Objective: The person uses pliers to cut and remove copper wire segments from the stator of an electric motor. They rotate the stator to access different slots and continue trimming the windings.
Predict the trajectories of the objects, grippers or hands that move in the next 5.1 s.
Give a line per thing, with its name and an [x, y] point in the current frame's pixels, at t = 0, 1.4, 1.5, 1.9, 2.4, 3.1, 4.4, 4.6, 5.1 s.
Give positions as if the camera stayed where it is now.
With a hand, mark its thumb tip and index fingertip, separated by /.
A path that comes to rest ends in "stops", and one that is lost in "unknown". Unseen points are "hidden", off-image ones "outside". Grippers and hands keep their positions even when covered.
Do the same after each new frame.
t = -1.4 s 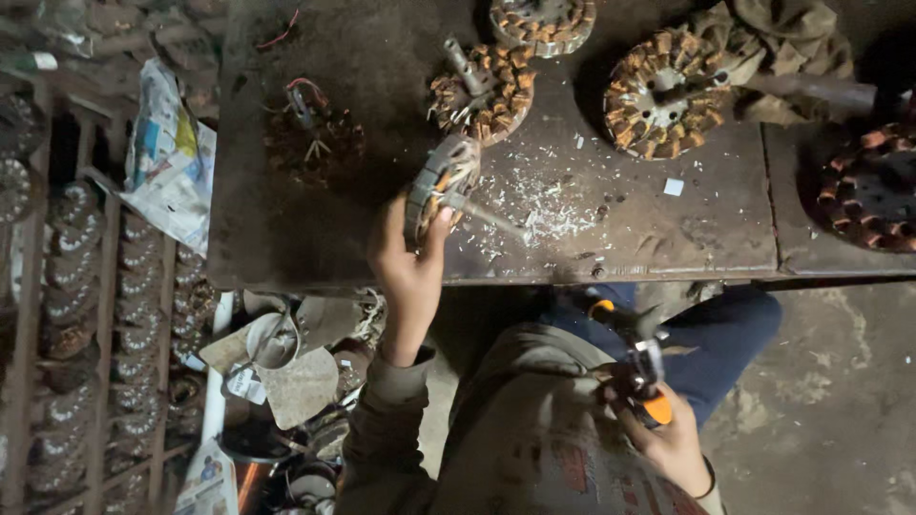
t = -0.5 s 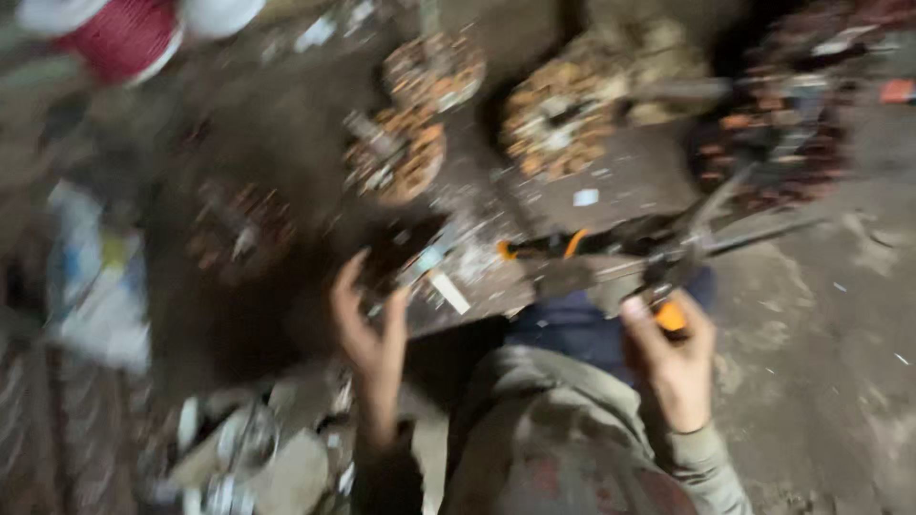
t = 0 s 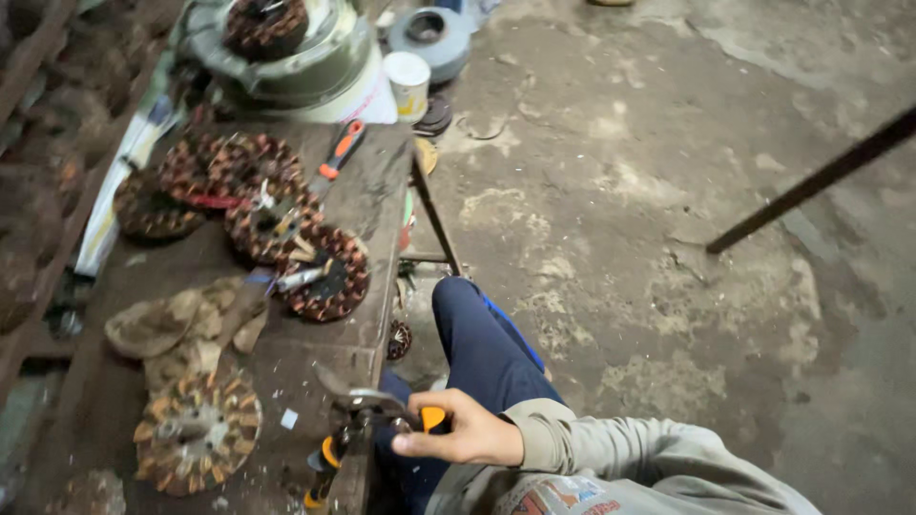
orange and black snips: [365, 412] [381, 370] [393, 343] [400, 368] [368, 387] [367, 379] [422, 398] [428, 384] [427, 403]
left hand: [272, 406]/[220, 426] outside outside outside outside outside outside outside outside
right hand: [403, 448]/[418, 440] [397, 413]/[411, 420] [402, 401]/[411, 412] [389, 428]/[397, 431] [388, 443]/[403, 457] [369, 437]/[384, 454] [438, 438]/[450, 440] [444, 438]/[453, 443] [448, 447]/[456, 441]

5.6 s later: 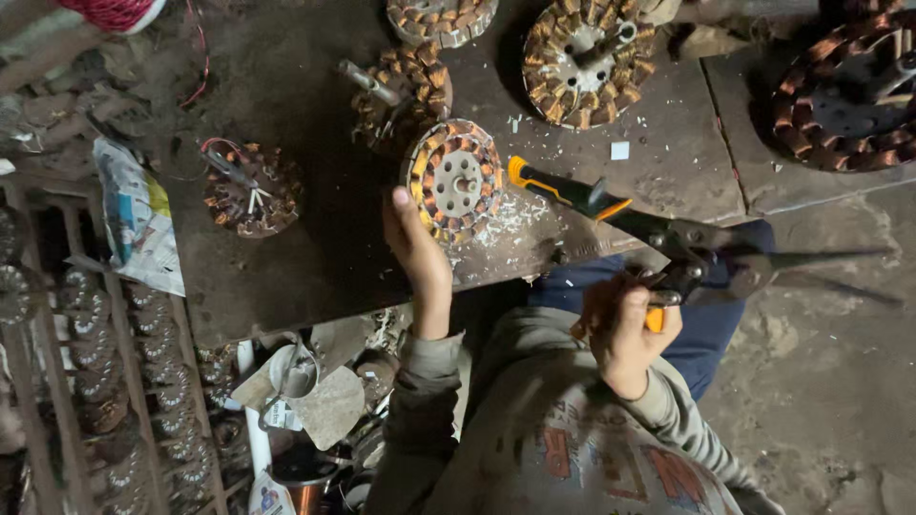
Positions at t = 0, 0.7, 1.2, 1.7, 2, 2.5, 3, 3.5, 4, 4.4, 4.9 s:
copper-wound motor stator with shaft: [454, 180] [447, 180] [529, 204] [504, 198] [504, 198] [510, 180] [522, 184] [499, 162] [498, 164] [501, 156] [504, 164]
orange and black snips: [694, 260] [737, 206] [799, 280] [650, 313] [645, 310] [676, 263] [668, 266] [648, 266] [647, 256] [637, 269] [626, 277]
left hand: [394, 190]/[412, 177] [402, 203]/[420, 187] [533, 218]/[518, 203] [702, 409]/[658, 239] [704, 345]/[686, 281] [498, 176]/[469, 153] [512, 176]/[510, 166] [490, 172]/[490, 168] [496, 168]/[491, 166] [493, 162]/[494, 161] [479, 149]/[490, 156]
right hand: [618, 283]/[610, 295] [660, 264]/[670, 271] [707, 348]/[730, 354] [674, 383]/[689, 361] [688, 344]/[738, 288] [696, 332]/[705, 332] [719, 319]/[720, 311] [700, 313]/[691, 275] [698, 301]/[683, 277] [682, 304]/[678, 272] [658, 320]/[650, 278]

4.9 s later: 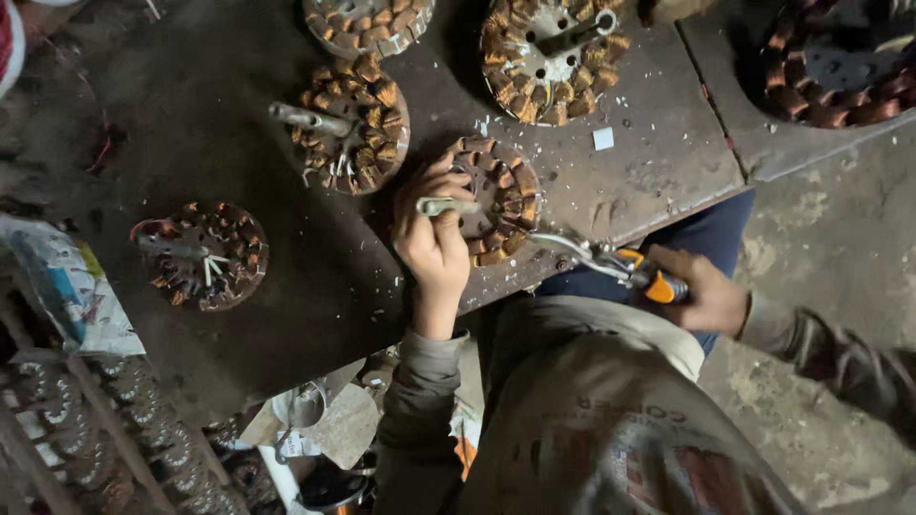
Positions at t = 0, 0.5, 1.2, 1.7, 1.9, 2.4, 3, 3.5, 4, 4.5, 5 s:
copper-wound motor stator with shaft: [484, 200] [480, 195] [463, 186] [468, 185] [470, 178] [465, 186] [460, 208] stops
orange and black snips: [618, 267] [641, 292] [609, 262] [608, 247] [600, 260] [590, 256] [607, 269] [618, 308] [605, 298] [595, 318] [598, 299]
left hand: [455, 195]/[467, 194] [497, 220]/[476, 198] [463, 206]/[453, 195] [473, 197]/[458, 183] [475, 194]/[456, 179] [469, 198]/[455, 187] [471, 219]/[453, 212] [473, 215]/[453, 226] [461, 208]/[448, 225] stops
right hand: [656, 309]/[643, 265] [687, 360]/[677, 336] [642, 311]/[643, 291] [648, 295]/[634, 251] [641, 306]/[637, 259] [635, 308]/[622, 273] [653, 329]/[661, 265] [663, 376]/[650, 343] [658, 361]/[638, 329] [625, 378]/[601, 357] [633, 361]/[623, 332]

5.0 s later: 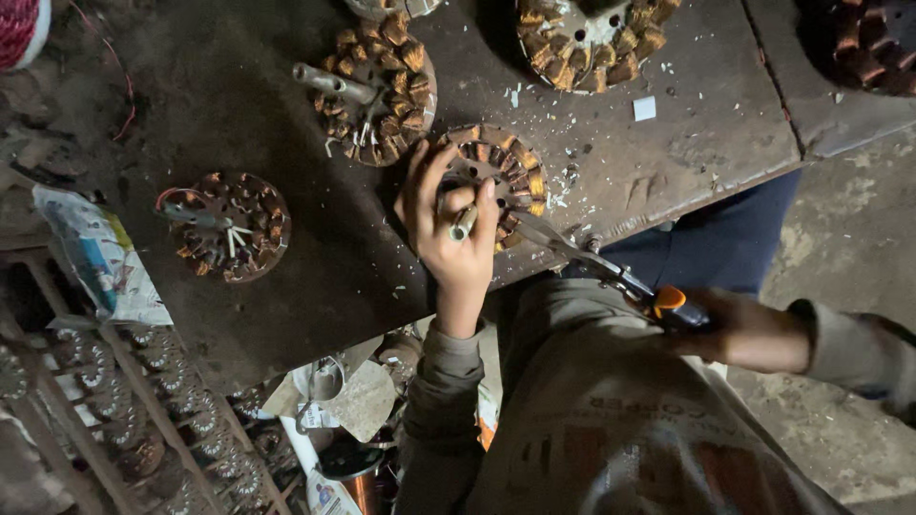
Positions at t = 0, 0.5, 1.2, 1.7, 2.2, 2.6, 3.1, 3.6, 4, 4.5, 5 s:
copper-wound motor stator with shaft: [487, 183] [484, 177] [479, 186] [479, 178] [472, 177] [472, 179] [479, 172] [487, 170] [481, 171] [472, 172] [465, 174]
orange and black snips: [627, 283] [599, 283] [577, 277] [611, 282] [588, 288] [558, 297] [579, 273] [571, 271] [587, 282] [614, 289] [607, 265]
left hand: [488, 179]/[472, 200] [486, 176]/[472, 195] [480, 173]/[470, 189] [486, 169]/[471, 191] [468, 168]/[460, 185] [460, 167]/[461, 197] [472, 161]/[465, 177] [477, 165]/[472, 179] [474, 159]/[462, 171] [476, 163]/[460, 174] [463, 168]/[455, 187]
right hand: [663, 349]/[653, 318] [627, 355]/[615, 330] [604, 343]/[596, 319] [646, 354]/[646, 338] [626, 351]/[596, 315] [584, 350]/[577, 332] [617, 352]/[609, 320] [604, 342]/[600, 306] [614, 350]/[599, 317] [657, 367]/[656, 374] [642, 330]/[619, 294]

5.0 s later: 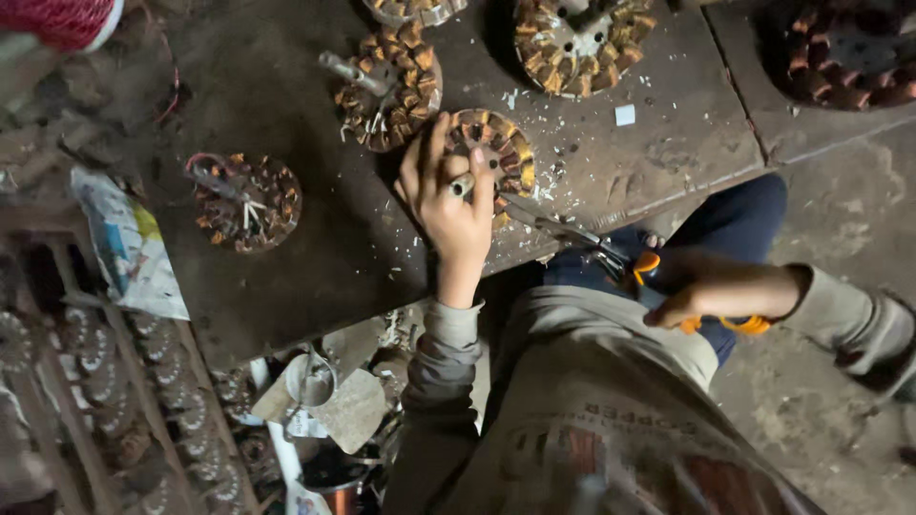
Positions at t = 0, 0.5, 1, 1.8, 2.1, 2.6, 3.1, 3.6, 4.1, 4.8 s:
copper-wound motor stator with shaft: [479, 163] [479, 159] [494, 162] [492, 160] [483, 173] [479, 175] [462, 175] [469, 187] [467, 188] [458, 182]
orange and black snips: [613, 260] [596, 267] [607, 284] [611, 293] [619, 284] [611, 259] [588, 256] [590, 253] [575, 290] [618, 287]
left hand: [478, 157]/[470, 175] [455, 157]/[448, 140] [488, 150]/[469, 138] [498, 156]/[480, 167] [489, 163]/[472, 185] [471, 165]/[463, 185] [447, 193]/[447, 209] [453, 196]/[455, 218] [446, 185]/[451, 196] [451, 186]/[458, 158]
right hand: [646, 321]/[625, 290] [633, 309]/[646, 283] [641, 351]/[624, 315] [647, 361]/[633, 319] [666, 356]/[664, 347] [665, 323]/[636, 295] [639, 294]/[642, 244] [633, 303]/[617, 235] [627, 327]/[612, 261] [661, 348]/[635, 311]

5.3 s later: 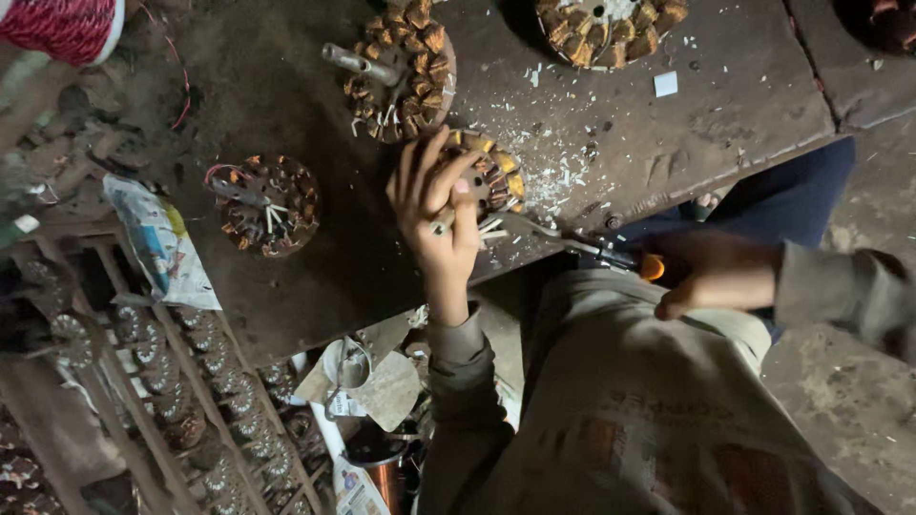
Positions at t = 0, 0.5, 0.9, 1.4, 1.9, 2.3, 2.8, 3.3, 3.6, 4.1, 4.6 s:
copper-wound motor stator with shaft: [472, 180] [463, 196] [470, 194] [495, 210] [473, 230] [484, 214] [503, 199] [483, 189] [473, 189] [448, 179] [448, 179]
orange and black snips: [615, 257] [609, 250] [597, 243] [593, 251] [597, 261] [598, 265] [603, 275] [591, 279] [578, 283] [570, 268] [590, 260]
left hand: [462, 177]/[474, 149] [449, 229]/[433, 186] [445, 224]/[438, 177] [484, 221]/[472, 169] [471, 275]/[472, 245] [478, 252]/[483, 226] [498, 240]/[508, 218] [464, 219]/[470, 192] [448, 188]/[452, 151] [476, 241]/[453, 227] [427, 215]/[431, 214]
right hand: [659, 315]/[644, 276] [687, 292]/[715, 266] [651, 279]/[655, 216] [639, 308]/[651, 234] [630, 285]/[642, 212] [621, 265]/[651, 238] [636, 296]/[654, 264] [619, 289]/[640, 261] [605, 285]/[600, 230] [595, 290]/[589, 234] [604, 288]/[607, 243]

